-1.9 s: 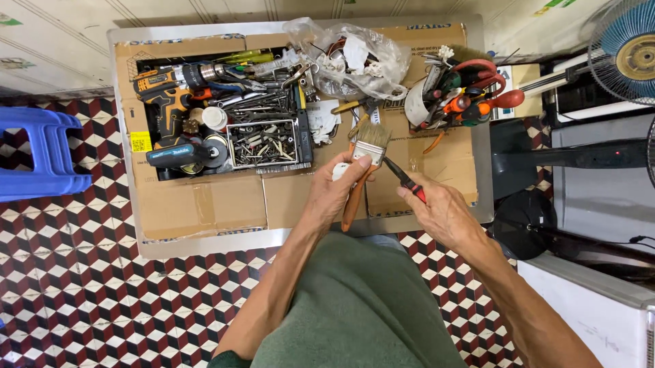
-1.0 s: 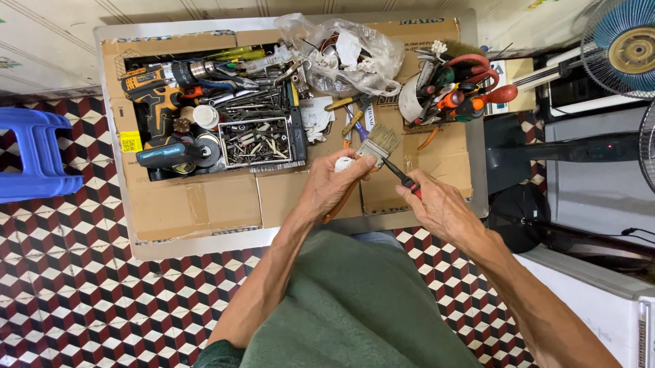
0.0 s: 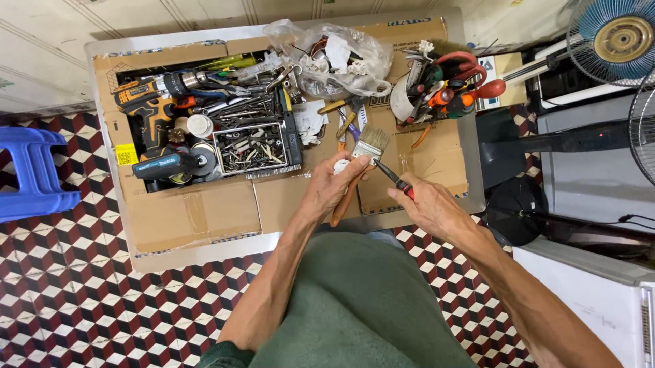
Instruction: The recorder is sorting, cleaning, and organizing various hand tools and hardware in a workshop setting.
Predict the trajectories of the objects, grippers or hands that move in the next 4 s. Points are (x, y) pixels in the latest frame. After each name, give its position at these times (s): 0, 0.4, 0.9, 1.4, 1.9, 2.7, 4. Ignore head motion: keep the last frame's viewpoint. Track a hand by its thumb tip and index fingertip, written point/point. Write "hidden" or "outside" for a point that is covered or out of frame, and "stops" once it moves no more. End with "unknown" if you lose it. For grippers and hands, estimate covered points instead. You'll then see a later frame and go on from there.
wooden-handled paintbrush: (361, 166) (362, 167) (360, 158) (359, 160) (363, 162) (365, 161) (377, 174)
red-and-black needle-nose pliers: (400, 184) (400, 185) (404, 173) (404, 178) (404, 181) (399, 183) (431, 137)
crumpled white wiping cloth: (341, 167) (342, 166) (334, 166) (336, 170) (340, 169) (344, 168) (356, 176)
left hand: (361, 158)/(365, 172) (358, 154)/(367, 167) (350, 149)/(372, 163) (359, 164)/(365, 162) (362, 163)/(369, 167) (364, 160)/(368, 163) (379, 177)/(377, 184)
right hand: (391, 192)/(402, 189) (390, 192)/(403, 194) (395, 184)/(404, 189) (394, 187)/(410, 191) (390, 191)/(403, 195) (388, 190)/(401, 189) (399, 156)/(401, 141)

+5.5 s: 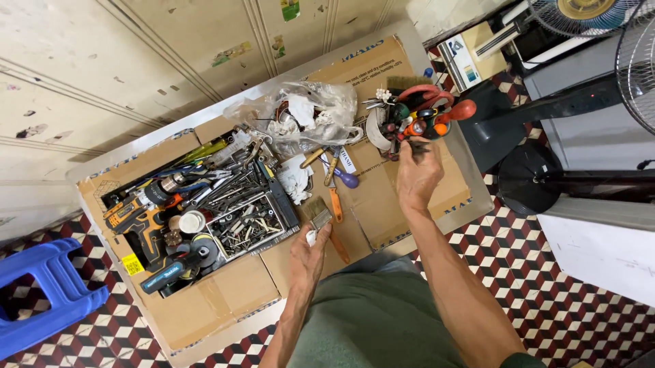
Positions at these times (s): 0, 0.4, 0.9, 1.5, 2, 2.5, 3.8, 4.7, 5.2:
wooden-handled paintbrush: (325, 227) (324, 224) (329, 218) (405, 102) (417, 86) (410, 97) (423, 107) stops
red-and-black needle-nose pliers: (412, 146) (396, 141) (395, 138) (386, 147) (397, 154) stops
crumpled white wiping cloth: (311, 237) (310, 234) (314, 230) (384, 118) (394, 100) hidden (312, 294) (382, 241) (411, 237)
yellow-handled tin snips: (326, 157) (326, 157) (326, 157) (326, 157) (326, 157) (326, 157) (329, 168) (382, 216) (395, 215)
left hand: (327, 227)/(328, 222) (327, 225)/(327, 223) (331, 221)/(330, 213) (404, 106)/(397, 88) (412, 99)/(409, 87) (395, 110)/(395, 96) (291, 277)/(313, 287) (388, 229)/(392, 229) (401, 230)/(379, 209)
right hand: (406, 141)/(411, 139) (389, 142)/(396, 145) (387, 141)/(396, 149) (390, 158)/(396, 155) (434, 221)/(436, 217) (436, 218)/(438, 210) (334, 174)/(341, 178) (400, 208)/(393, 220) (408, 208)/(402, 220)

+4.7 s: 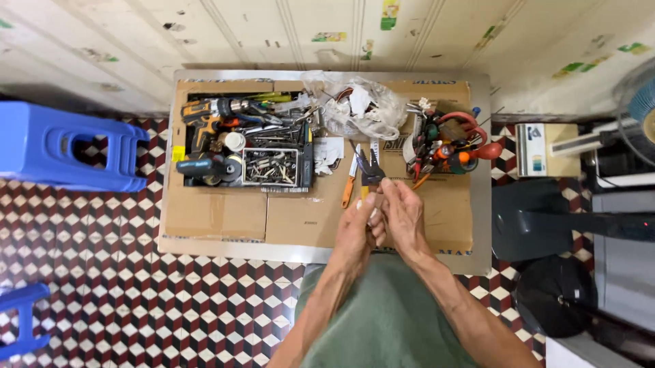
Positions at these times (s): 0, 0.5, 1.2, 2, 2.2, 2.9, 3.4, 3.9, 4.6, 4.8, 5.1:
crumpled white wiping cloth: (360, 205) (385, 215) (362, 213) (343, 202) (362, 202) (360, 181) (359, 195) (377, 213) (364, 190) (370, 186) (326, 189)
yellow-handled tin snips: (369, 178) (379, 183) (370, 212) (371, 206) (375, 198) (371, 207) (374, 199) (393, 183) (381, 189) (380, 201) (381, 219)
left hand: (370, 196)/(375, 203) (378, 199)/(373, 181) (348, 202)/(348, 189) (326, 190)/(337, 183) (349, 191)/(350, 178) (348, 174)/(354, 163) (347, 194)/(355, 181) (383, 219)/(390, 213) (366, 202)/(366, 187) (366, 199)/(363, 180) (328, 194)/(329, 183)
right hand: (388, 182)/(379, 193) (395, 187)/(386, 199) (387, 214)/(386, 226) (383, 217)/(387, 217) (378, 226)/(374, 204) (388, 214)/(384, 220) (393, 201)/(388, 213) (406, 186)/(404, 201) (398, 195)/(395, 210) (393, 205)/(393, 222) (396, 219)/(397, 237)

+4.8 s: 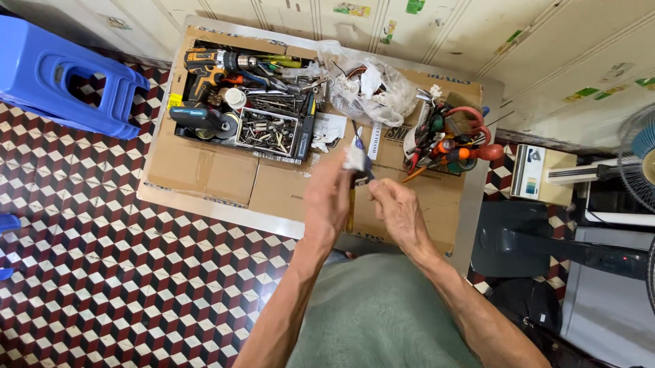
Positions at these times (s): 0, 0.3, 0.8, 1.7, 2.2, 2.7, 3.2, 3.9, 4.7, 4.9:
crumpled white wiping cloth: (354, 158) (312, 160) (352, 201) hidden hidden (430, 158) hidden hidden hidden hidden
yellow-handled tin snips: (362, 176) (357, 196) (370, 205) (427, 155) (429, 156) (433, 155) (432, 153) (427, 158) (425, 173) (425, 173)
left hand: (349, 171)/(349, 151) (313, 165)/(317, 154) (374, 198)/(362, 216) (434, 144)/(432, 136) (440, 152)/(437, 136) (437, 155)/(438, 143) (441, 139)/(441, 129) (436, 159)/(434, 148) (358, 175)/(351, 180) (349, 175)/(334, 168)
right hand: (376, 184)/(373, 202) (376, 199)/(374, 217) (396, 205)/(387, 219) (435, 170)/(439, 165) (439, 169)/(444, 159) (437, 174)/(441, 172) (442, 164)/(443, 156) (426, 165)/(428, 169) (401, 213)/(403, 217) (379, 232)/(383, 233)

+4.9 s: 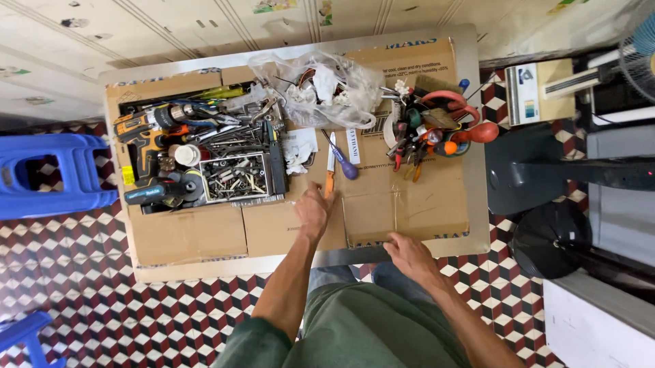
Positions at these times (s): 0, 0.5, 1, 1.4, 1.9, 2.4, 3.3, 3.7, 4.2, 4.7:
crumpled white wiping cloth: hidden (326, 220) (281, 197) (283, 193) (272, 201) (281, 194) (299, 191) (291, 184) (290, 207) (293, 206)
orange-handled knife: (331, 171) (339, 200) (308, 195) (280, 210) (277, 219) (281, 210) (312, 223) (392, 213) (396, 137) (398, 119)
left hand: (335, 192)/(318, 189) (334, 221)/(337, 217) (267, 189)/(286, 179) (267, 191)/(286, 177) (269, 208)/(288, 189) (284, 198)/(297, 196) (309, 189)/(319, 192) (301, 186)/(307, 186) (296, 205)/(302, 205) (300, 205)/(305, 207)
right hand: (386, 244)/(391, 241) (356, 213)/(343, 221) (319, 218)/(323, 210) (290, 227)/(283, 232) (289, 229)/(280, 229) (288, 227)/(287, 236) (317, 244)/(308, 250) (403, 240)/(409, 222) (406, 143)/(404, 127) (407, 124)/(407, 115)

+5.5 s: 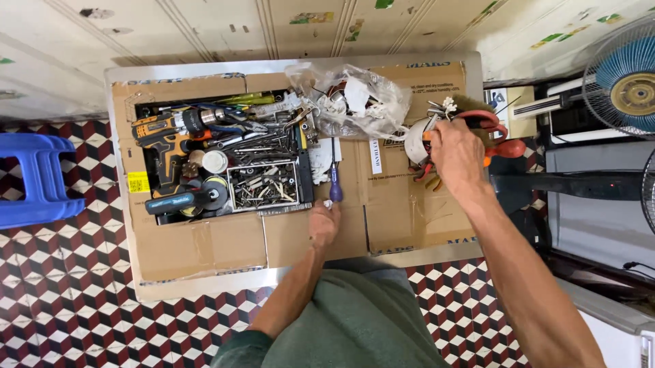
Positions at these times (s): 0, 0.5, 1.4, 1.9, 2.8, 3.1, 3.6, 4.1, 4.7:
crumpled white wiping cloth: (327, 203) (334, 202) (342, 198) (337, 194) (339, 186) (351, 194) (343, 185) (352, 189) (378, 201)
purple-handled screwdriver: (335, 178) (341, 181) (345, 242) (345, 254) (354, 269) (365, 257) (383, 260) (410, 260) (539, 158)
left hand: (336, 203)/(326, 204) (348, 200)/(341, 204) (333, 201)/(357, 205) (328, 185)/(341, 191) (327, 177)/(343, 184) (343, 187)/(353, 196) (335, 174)/(347, 182) (344, 179)/(355, 187) (370, 184)/(380, 200)
right hand: (431, 134)/(438, 127) (388, 224)/(391, 217) (353, 236)/(352, 224) (350, 249)/(353, 238) (372, 245)/(364, 250) (364, 252)/(369, 238) (375, 257)/(379, 246) (402, 268)/(409, 252) (482, 141)/(498, 130)

